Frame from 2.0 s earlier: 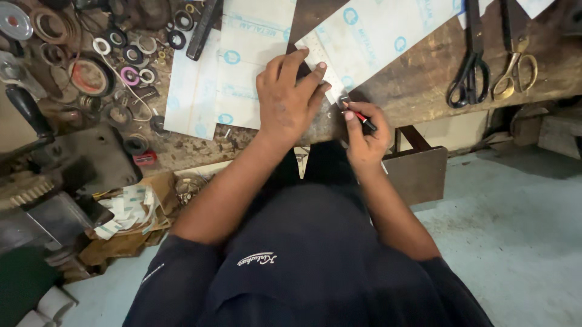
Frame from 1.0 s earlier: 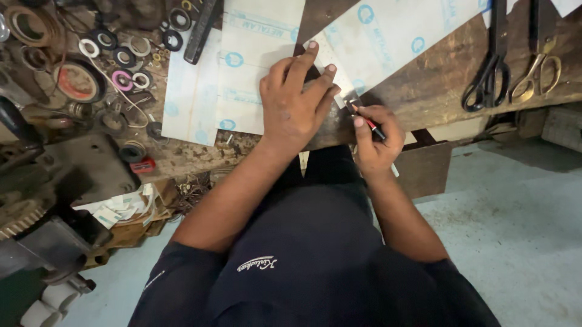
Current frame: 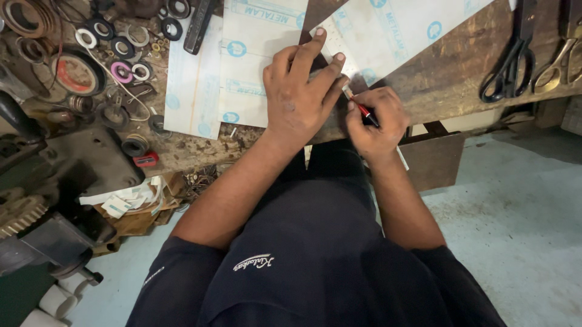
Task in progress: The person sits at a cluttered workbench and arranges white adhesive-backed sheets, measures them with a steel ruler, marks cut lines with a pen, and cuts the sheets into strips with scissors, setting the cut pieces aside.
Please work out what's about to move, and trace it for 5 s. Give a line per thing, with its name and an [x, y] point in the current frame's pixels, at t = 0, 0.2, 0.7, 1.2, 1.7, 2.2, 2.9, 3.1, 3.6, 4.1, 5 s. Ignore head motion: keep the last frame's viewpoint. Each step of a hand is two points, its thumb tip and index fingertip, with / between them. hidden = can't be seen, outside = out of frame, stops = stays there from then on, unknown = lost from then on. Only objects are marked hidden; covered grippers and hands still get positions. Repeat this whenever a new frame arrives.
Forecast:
steel ruler: [360, 96] [360, 96] [360, 96] [362, 101] [427, 81] [428, 90] [418, 72] [413, 68] [416, 69] [436, 77] [436, 77]
red and black pen: [366, 112] [365, 111] [362, 114] [382, 115] [459, 92] [466, 98] [449, 78] [446, 74] [447, 70] [453, 101] [435, 93]
left hand: [342, 80]/[340, 58] [342, 80]/[340, 59] [342, 81]/[340, 60] [345, 97]/[344, 71] [355, 118]/[359, 89] [419, 114]/[447, 77] [406, 83]/[410, 48] [401, 77]/[405, 39] [403, 73]/[405, 36] [412, 64]/[413, 49] [408, 63]/[415, 44]
right hand: [355, 103]/[360, 102] [354, 102]/[360, 101] [351, 104]/[356, 100] [369, 129]/[367, 115] [432, 109]/[439, 96] [444, 119]/[448, 106] [425, 97]/[428, 84] [420, 91]/[424, 78] [420, 87]/[425, 73] [436, 90]/[438, 78] [423, 84]/[432, 79]

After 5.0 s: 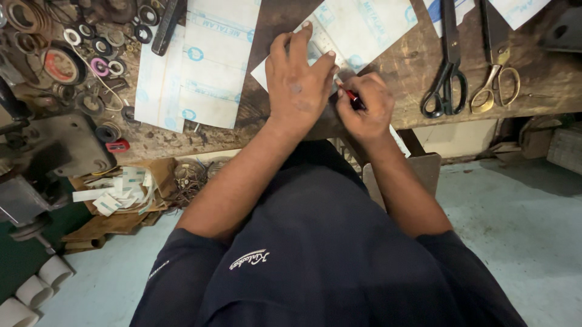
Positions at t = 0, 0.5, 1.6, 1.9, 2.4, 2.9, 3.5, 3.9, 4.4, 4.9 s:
white rectangular sheet with blue print: [335, 36] [335, 36] [315, 74] stops
steel ruler: [356, 84] [356, 84] [380, 88] [380, 84] [373, 81] stops
red and black pen: [352, 97] [354, 96] [400, 87] [400, 83] [391, 81] [389, 79] [405, 101] [385, 95] [382, 94] [378, 98]
left hand: [330, 71]/[331, 55] [331, 71]/[331, 56] [344, 102]/[366, 69] [343, 91]/[369, 58] [336, 85]/[362, 55] [335, 81]/[359, 51] [337, 81]/[359, 53] [341, 84]/[361, 58] stops
right hand: [343, 90]/[347, 85] [346, 90]/[349, 86] [385, 105]/[392, 88] [383, 101]/[392, 86] [377, 95]/[381, 80] [375, 94]/[380, 78] [391, 94]/[395, 80] [374, 90]/[380, 84] [370, 88]/[375, 81] [370, 88]/[372, 82]

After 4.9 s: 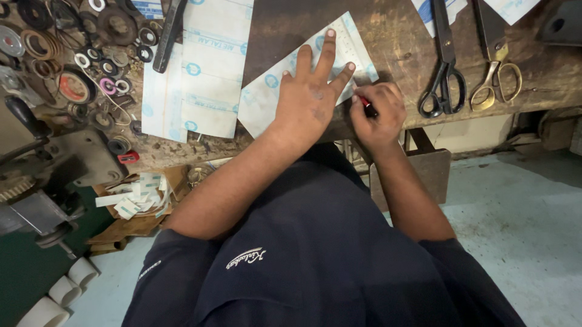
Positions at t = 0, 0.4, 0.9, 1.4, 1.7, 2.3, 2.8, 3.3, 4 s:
white rectangular sheet with blue print: [309, 77] [309, 77] [307, 86] [327, 66] [325, 61] stops
steel ruler: [364, 84] [364, 84] [367, 90] [373, 84] [339, 101] [344, 90] [353, 88] [355, 84] [355, 81]
red and black pen: [366, 104] [383, 102] [405, 139] [408, 138] [358, 147] [402, 163] [421, 134] [425, 61] [410, 10]
left hand: [327, 91]/[350, 64] [326, 91]/[351, 67] [298, 102]/[332, 88] [343, 109]/[341, 95] [334, 135]/[334, 102] [335, 152]/[350, 108] [341, 159]/[362, 99] [343, 161]/[362, 94] [344, 150]/[359, 88]
right hand: [359, 95]/[359, 89] [371, 95]/[373, 88] [395, 163]/[394, 140] [381, 170]/[395, 139] [332, 177]/[349, 145] [396, 159]/[394, 143] [416, 132]/[412, 115] [415, 60]/[415, 50] outside

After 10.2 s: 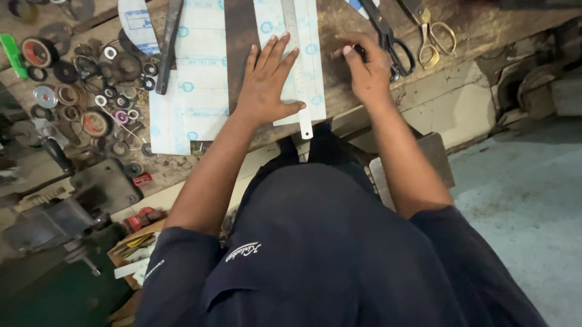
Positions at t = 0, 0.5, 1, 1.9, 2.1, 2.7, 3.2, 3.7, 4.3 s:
white rectangular sheet with blue print: [290, 56] [290, 56] [290, 56] [289, 74] [284, 77] [308, 93] [304, 138] [291, 135] [224, 122]
steel ruler: [296, 55] [240, 60] stops
red and black pen: [350, 51] [349, 49] [336, 10] stops
large black scissors: [384, 32] [384, 32] [384, 32] [394, 24] [399, 41] [348, 73] [354, 167] [385, 216] [338, 295]
left hand: [300, 108]/[294, 53] [259, 68]/[253, 44] [324, 95]/[293, 66] [318, 133]/[313, 104] [315, 134]/[310, 110] [289, 186]/[242, 152] [295, 240]/[265, 194] [286, 274]/[285, 263] [235, 323]/outside
right hand: [347, 49]/[342, 38] [353, 67]/[349, 44] [348, 45]/[346, 16] [397, 70]/[411, 46] [406, 79]/[402, 65] [335, 133]/[344, 116] [333, 206]/[350, 185] [359, 258]/[365, 222] outside/[335, 285]

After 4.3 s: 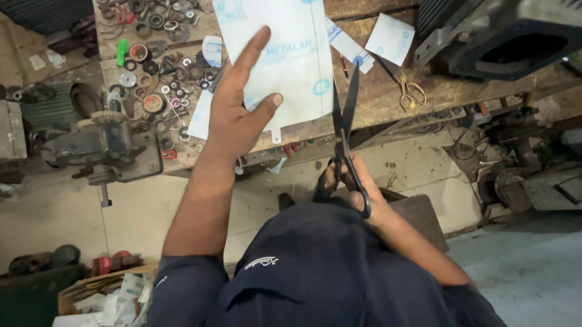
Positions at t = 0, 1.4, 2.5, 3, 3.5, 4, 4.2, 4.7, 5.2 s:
white rectangular sheet with blue print: [277, 50] [275, 45] [278, 36] [276, 33] [275, 30] [277, 26] [287, 31] [318, 36] [320, 31]
large black scissors: [344, 144] [310, 123] [317, 110] [314, 105] [315, 100] [321, 96] [329, 89] [368, 51] [373, 41]
left hand: [278, 100]/[263, 38] [263, 80]/[242, 32] [268, 68]/[244, 22] [264, 67]/[240, 21] [264, 64]/[238, 16] [267, 60]/[244, 5] [282, 63]/[264, 3] [321, 67]/[313, 11] [327, 60]/[320, 5]
right hand: [355, 198]/[339, 169] [322, 187]/[315, 152] [319, 171]/[320, 145] [314, 172]/[319, 145] [314, 166]/[322, 144] [318, 162]/[328, 144] [328, 156]/[332, 135] [361, 126]/[349, 94] [362, 112]/[353, 92]

